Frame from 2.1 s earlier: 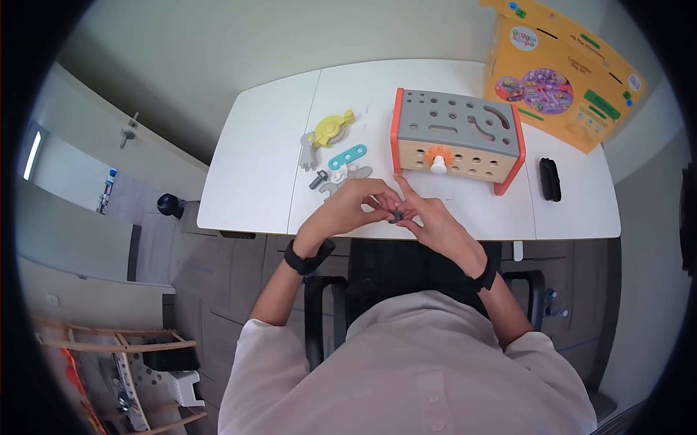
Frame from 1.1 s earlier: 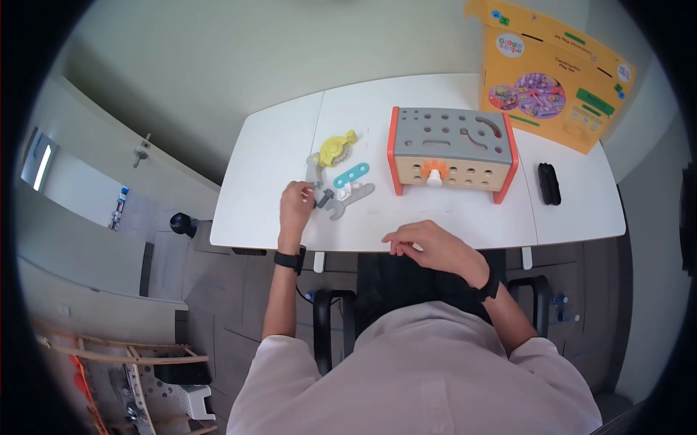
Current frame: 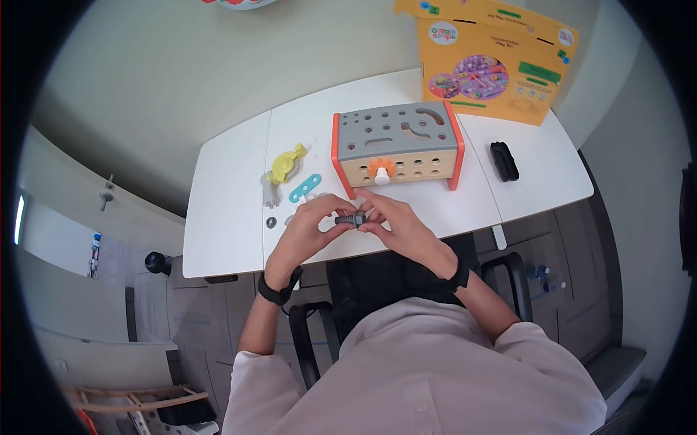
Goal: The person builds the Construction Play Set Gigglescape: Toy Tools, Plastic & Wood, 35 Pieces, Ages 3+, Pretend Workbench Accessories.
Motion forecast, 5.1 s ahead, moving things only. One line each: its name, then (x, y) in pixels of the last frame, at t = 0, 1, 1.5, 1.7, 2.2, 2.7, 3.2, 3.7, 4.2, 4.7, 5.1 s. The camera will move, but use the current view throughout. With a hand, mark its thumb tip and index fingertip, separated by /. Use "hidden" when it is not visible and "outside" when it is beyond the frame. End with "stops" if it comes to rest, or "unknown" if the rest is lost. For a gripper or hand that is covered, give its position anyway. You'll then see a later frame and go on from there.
wooden toy workbench with red sides: (397, 145) (397, 145) (397, 145) (397, 145) (397, 145) (394, 137) (391, 156) (391, 163) stops
gray toy bolt: (352, 220) (417, 175) (441, 167) (441, 166) (448, 168) (455, 164) (453, 154) (440, 142) (415, 118) stops
left hand: (349, 224)/(351, 208) (273, 233)/(272, 225) (269, 224)/(266, 221) (267, 221)/(263, 219) (326, 197)/(324, 181) (345, 167)/(341, 172) (330, 146)/(323, 162) (325, 132)/(317, 135) (373, 179)/(375, 169) (379, 166)/(385, 157) (389, 154)/(395, 153)
right hand: (363, 224)/(353, 193) (425, 180)/(415, 171) (442, 167)/(437, 161) (444, 171)/(440, 161) (448, 173)/(445, 161) (447, 172)/(453, 159) (448, 160)/(451, 146) (436, 149)/(435, 131) (418, 123)/(412, 105) (420, 122)/(413, 108) (428, 139)/(419, 110)

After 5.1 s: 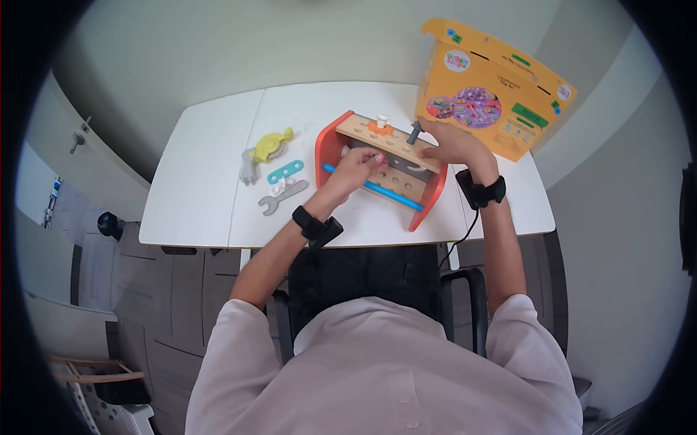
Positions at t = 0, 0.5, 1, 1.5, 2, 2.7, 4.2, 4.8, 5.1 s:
left hand: (383, 154)/(387, 156) (389, 154)/(393, 151) (399, 159)/(401, 144) (397, 156)/(401, 141) (398, 159)/(398, 146) (395, 155)/(401, 140) (392, 157)/(399, 139) (386, 159)/(393, 137) (375, 156)/(384, 140)
right hand: (421, 150)/(419, 122) (405, 177)/(405, 138) (411, 160)/(408, 147) (412, 156)/(412, 143) (411, 160)/(411, 144) (415, 156)/(413, 145) (418, 159)/(411, 146) (416, 157)/(413, 147) (434, 149)/(442, 131)

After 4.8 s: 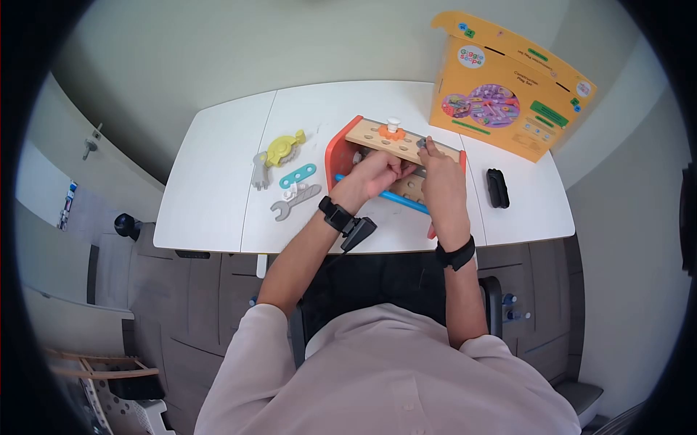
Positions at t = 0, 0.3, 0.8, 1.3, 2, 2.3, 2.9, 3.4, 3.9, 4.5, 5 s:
gray toy bolt: (423, 142) (426, 144) (425, 144) (426, 142) (428, 188) stops
white toy bolt: (291, 192) hidden hidden hidden hidden hidden hidden (392, 137) (461, 154) stops
left hand: (399, 164)/(407, 140) (384, 164)/(394, 146) (350, 128)/(341, 150) (359, 152)/(351, 152) (360, 194)/(354, 160) (300, 185)/(296, 167) (304, 181)/(302, 175) (396, 141)/(396, 133) (456, 160)/(466, 145) (463, 161)/(474, 155) (456, 148)/(464, 141)
right hand: (430, 161)/(427, 150) (449, 154)/(457, 134) (456, 161)/(459, 158) (457, 170)/(482, 138) (465, 193)/(462, 149) (467, 181)/(469, 152) (482, 178)/(480, 160) (481, 174)/(481, 155) (494, 176)/(491, 162) stops

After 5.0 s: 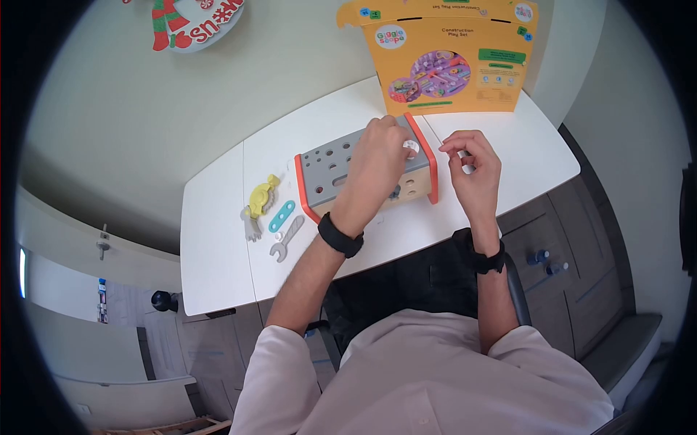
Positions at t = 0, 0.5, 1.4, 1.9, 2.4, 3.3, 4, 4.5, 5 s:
yellow and gray toy vise: (258, 201) (258, 201) (255, 196) (286, 156) (278, 148) (256, 166) stops
teal three-hole strip: (281, 215) (281, 215) (281, 215) (281, 215) (281, 215) (281, 215) (279, 209) (328, 187) (326, 178)
left hand: (399, 142)/(405, 131) (410, 150)/(409, 138) (258, 217)/(247, 216) (293, 150)/(285, 129) (294, 154)/(292, 131) (275, 185)/(268, 171) (281, 211)/(278, 200) (313, 205)/(312, 186) (264, 238)/(265, 227)
right hand: (455, 152)/(443, 144) (456, 153)/(446, 148) (411, 153)/(405, 143) (394, 164)/(386, 154) (374, 181)/(360, 171) (379, 190)/(359, 170) (348, 201)/(332, 186) (343, 193)/(329, 187) (346, 190)/(333, 169)

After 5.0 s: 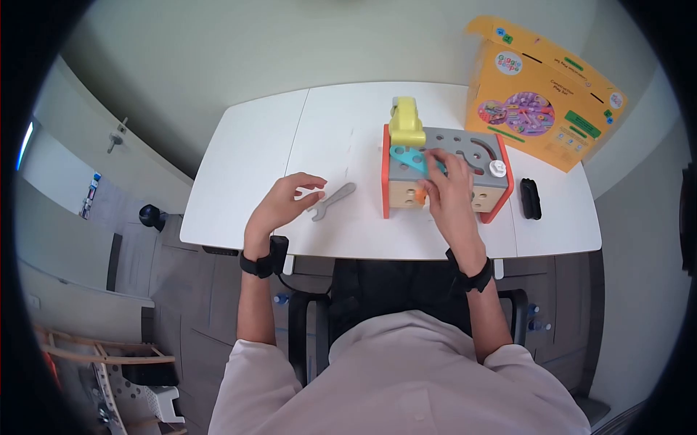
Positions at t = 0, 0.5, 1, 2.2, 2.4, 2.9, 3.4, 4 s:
teal three-hole strip: (416, 160) (414, 145) (418, 138) stops
gray toy wrench: (333, 200) (333, 200) (333, 200) (448, 209) (448, 211) (448, 206) (450, 201) (453, 199)
white toy nut: (321, 196) (331, 201) (341, 207) (400, 211) hidden hidden hidden hidden
left hand: (319, 191)/(323, 181) (330, 196)/(321, 188) (340, 203)/(337, 202) (399, 217)/(402, 205) (396, 231)/(402, 214) (409, 225)/(416, 198) (417, 223)/(424, 199) (417, 221)/(424, 201)
right hand: (430, 180)/(428, 154) (423, 163)/(435, 126) (442, 184)/(439, 161) (429, 248)/(434, 224) (438, 244)/(443, 222) (441, 234)/(446, 210) (444, 228)/(444, 207) (469, 234)/(463, 221)

